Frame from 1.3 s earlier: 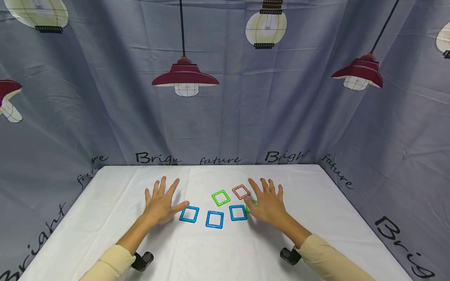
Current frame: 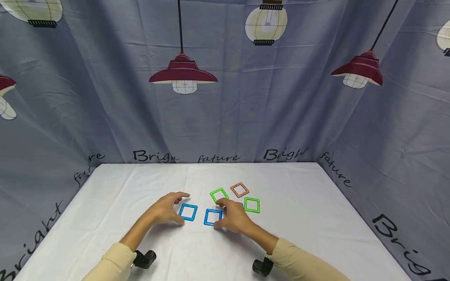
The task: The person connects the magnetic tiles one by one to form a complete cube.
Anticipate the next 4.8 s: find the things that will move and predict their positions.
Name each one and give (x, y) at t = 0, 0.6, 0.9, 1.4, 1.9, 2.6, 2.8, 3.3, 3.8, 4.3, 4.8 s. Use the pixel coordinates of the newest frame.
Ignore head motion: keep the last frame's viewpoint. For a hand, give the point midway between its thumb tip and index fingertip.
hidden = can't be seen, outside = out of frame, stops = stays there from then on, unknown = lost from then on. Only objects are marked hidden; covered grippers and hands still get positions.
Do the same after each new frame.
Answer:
blue square magnetic tile: (188, 212) (188, 213) (188, 213) (189, 214) (189, 215) (193, 212) (195, 211) (198, 210) stops
left hand: (192, 210) (190, 214) (191, 215) (192, 216) (192, 216) (194, 203) (198, 203) (202, 203) stops

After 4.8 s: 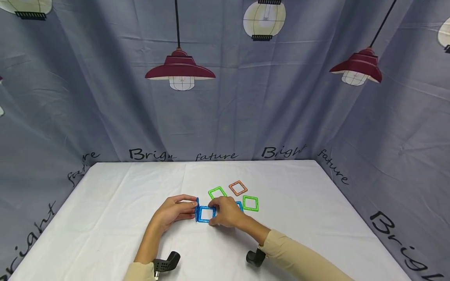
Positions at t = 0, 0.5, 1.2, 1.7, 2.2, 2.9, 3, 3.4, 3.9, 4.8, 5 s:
green square magnetic tile: (217, 194) (217, 194) (217, 194) (217, 195) (213, 196) (209, 199) stops
right hand: (213, 215) (215, 208) (223, 191) (223, 194) (219, 196) (215, 198) stops

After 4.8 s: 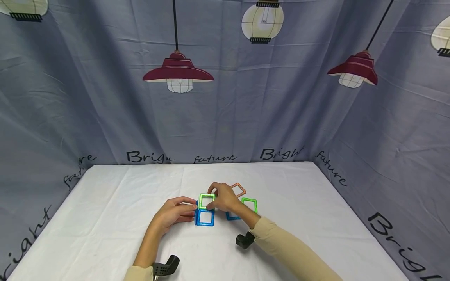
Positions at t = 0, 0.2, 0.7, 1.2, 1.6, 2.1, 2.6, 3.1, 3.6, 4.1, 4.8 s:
blue square magnetic tile: (233, 214) (233, 214) (233, 214) (233, 214) (233, 214) (233, 214) (233, 214) (234, 212) (234, 212) (230, 215) (223, 218)
right hand: (213, 201) (214, 199) (217, 196) (218, 199) (217, 200) (218, 199) (230, 202) (240, 210) (241, 213) (237, 216) (230, 221)

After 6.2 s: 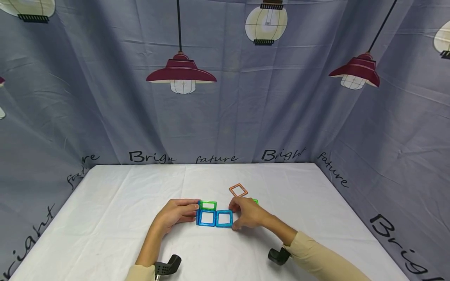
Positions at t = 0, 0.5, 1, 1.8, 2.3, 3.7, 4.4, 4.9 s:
blue square magnetic tile: (224, 219) (221, 215) (217, 214) (217, 214) (217, 215) (217, 213) (217, 213) (218, 206)
right hand: (236, 219) (229, 212) (222, 212) (221, 211) (220, 211) (221, 210) (222, 215) (227, 211)

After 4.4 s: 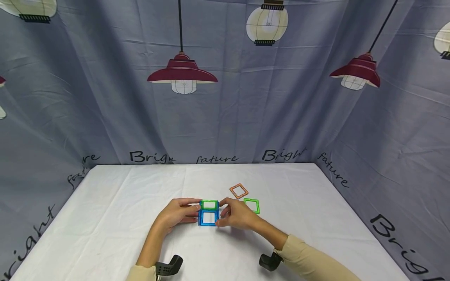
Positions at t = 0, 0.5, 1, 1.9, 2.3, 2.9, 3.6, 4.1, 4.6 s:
blue square magnetic tile: (200, 213) (204, 216) (211, 217) stops
blue square magnetic tile: (218, 213) (218, 206) (212, 200) stops
green square magnetic tile: (252, 206) (252, 206) (252, 206) (252, 206) (252, 206) (252, 206) (252, 205) (241, 209) (232, 210)
right hand: (223, 215) (228, 211) (224, 202) (226, 202) (231, 199) (255, 199) (259, 208) (248, 212) (238, 212)

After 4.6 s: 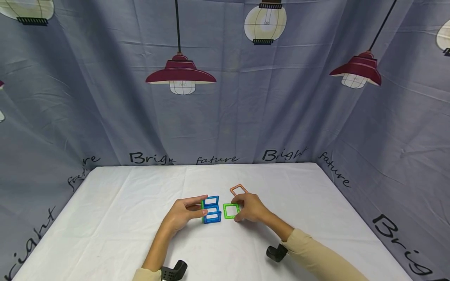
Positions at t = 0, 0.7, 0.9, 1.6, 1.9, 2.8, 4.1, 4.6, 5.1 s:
green square magnetic tile: (231, 211) (228, 211) (227, 212) (228, 212) (228, 210) (225, 208) (221, 208) stops
right hand: (238, 212) (235, 213) (234, 213) (238, 213) (238, 212) (234, 204) (226, 204) stops

